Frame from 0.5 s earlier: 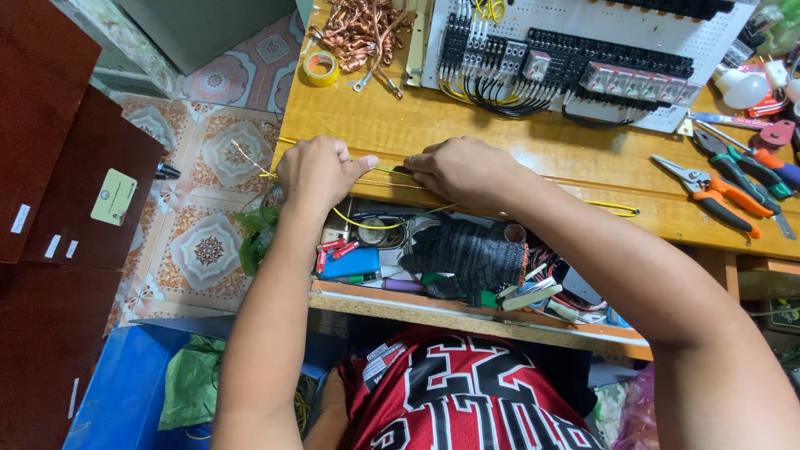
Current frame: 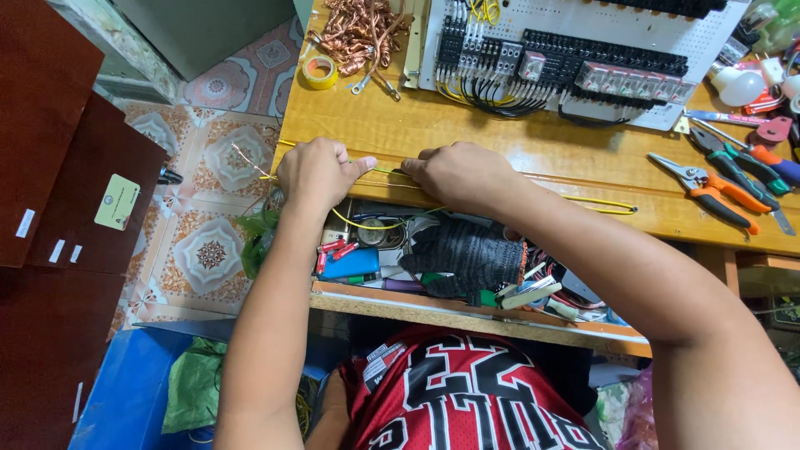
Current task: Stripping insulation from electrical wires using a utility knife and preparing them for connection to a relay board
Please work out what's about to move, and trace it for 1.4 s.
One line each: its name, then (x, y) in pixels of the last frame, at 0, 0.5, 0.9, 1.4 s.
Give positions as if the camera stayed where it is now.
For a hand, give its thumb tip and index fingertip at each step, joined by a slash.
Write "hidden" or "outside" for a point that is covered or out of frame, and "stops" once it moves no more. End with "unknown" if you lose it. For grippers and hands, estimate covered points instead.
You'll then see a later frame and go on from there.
utility knife: (400, 171) (409, 173) stops
right hand: (421, 179)/(417, 173) (432, 180)/(423, 173) (438, 184)/(431, 176) (430, 181)/(427, 178)

